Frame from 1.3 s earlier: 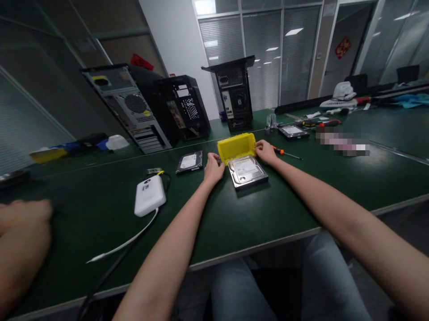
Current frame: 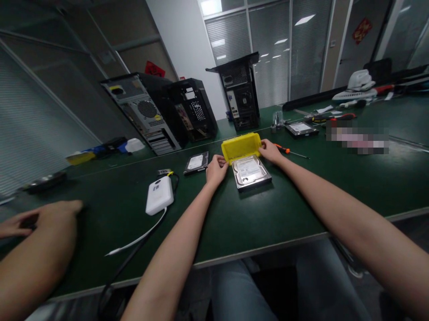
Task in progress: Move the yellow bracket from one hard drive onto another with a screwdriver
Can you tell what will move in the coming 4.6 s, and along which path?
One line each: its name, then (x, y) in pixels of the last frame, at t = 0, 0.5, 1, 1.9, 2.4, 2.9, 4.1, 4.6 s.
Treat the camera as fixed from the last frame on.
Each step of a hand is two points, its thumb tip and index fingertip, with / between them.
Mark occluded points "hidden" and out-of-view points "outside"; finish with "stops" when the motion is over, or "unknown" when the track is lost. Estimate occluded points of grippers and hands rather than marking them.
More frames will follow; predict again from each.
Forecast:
right hand: (260, 149)/(259, 145) (258, 148)/(259, 143) (252, 145)/(250, 150) (243, 152)/(241, 152) (241, 156)/(239, 155) (241, 155)/(242, 151) (238, 156)/(236, 155) unknown

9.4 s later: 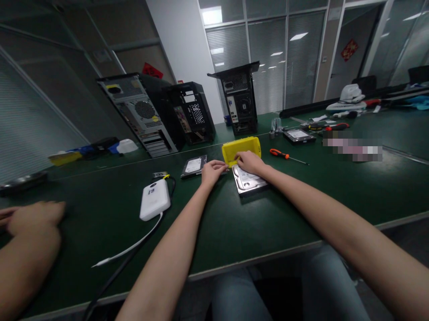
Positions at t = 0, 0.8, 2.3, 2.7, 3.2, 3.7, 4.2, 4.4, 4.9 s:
right hand: (238, 160)/(235, 159) (236, 162)/(230, 163) (234, 164)/(233, 164) (234, 164)/(233, 164) (234, 164)/(233, 164) (233, 163)/(232, 161) (230, 158)/(234, 164) stops

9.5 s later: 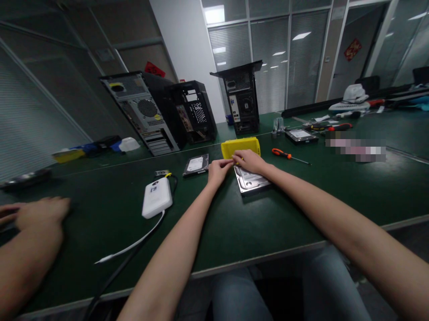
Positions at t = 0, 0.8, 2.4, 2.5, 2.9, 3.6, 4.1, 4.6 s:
orange and black screwdriver: (288, 155) (288, 155) (288, 155) (288, 155) (300, 162) (228, 120) (223, 138) (225, 140)
right hand: (234, 157)/(235, 161) (237, 156)/(237, 156) (268, 143)/(268, 146) (269, 147)/(271, 149) (282, 151)/(284, 148) (232, 123)/(234, 117) (242, 130)/(249, 119) (240, 131)/(247, 120)

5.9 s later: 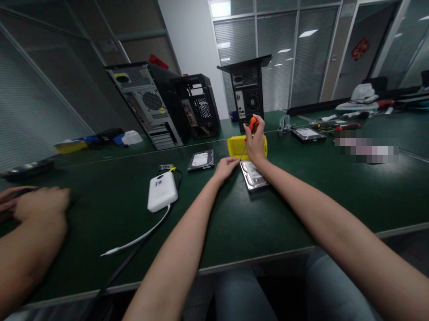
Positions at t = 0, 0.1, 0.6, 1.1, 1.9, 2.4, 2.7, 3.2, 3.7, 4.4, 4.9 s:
orange and black screwdriver: (250, 132) (250, 132) (240, 122) (238, 112) (249, 125) (253, 112) (249, 116) (250, 115) (250, 115) (249, 114) (248, 119)
left hand: (240, 161)/(241, 161) (240, 161)/(242, 162) (239, 161)/(241, 161) (239, 162)/(239, 163) (239, 159)/(239, 161) (239, 158)/(234, 152) (239, 158)/(234, 153) (239, 159)/(235, 154) (239, 159)/(236, 155) (239, 160)/(236, 155) (242, 159)/(240, 157)
right hand: (247, 127)/(254, 115) (247, 127)/(253, 115) (235, 124)/(239, 111) (234, 110)/(238, 112) (236, 127)/(236, 126) (233, 113)/(235, 114) (231, 117)/(232, 118) (231, 118)/(232, 119) (232, 117)/(233, 118) (231, 120)/(232, 120) (227, 124)/(225, 123)

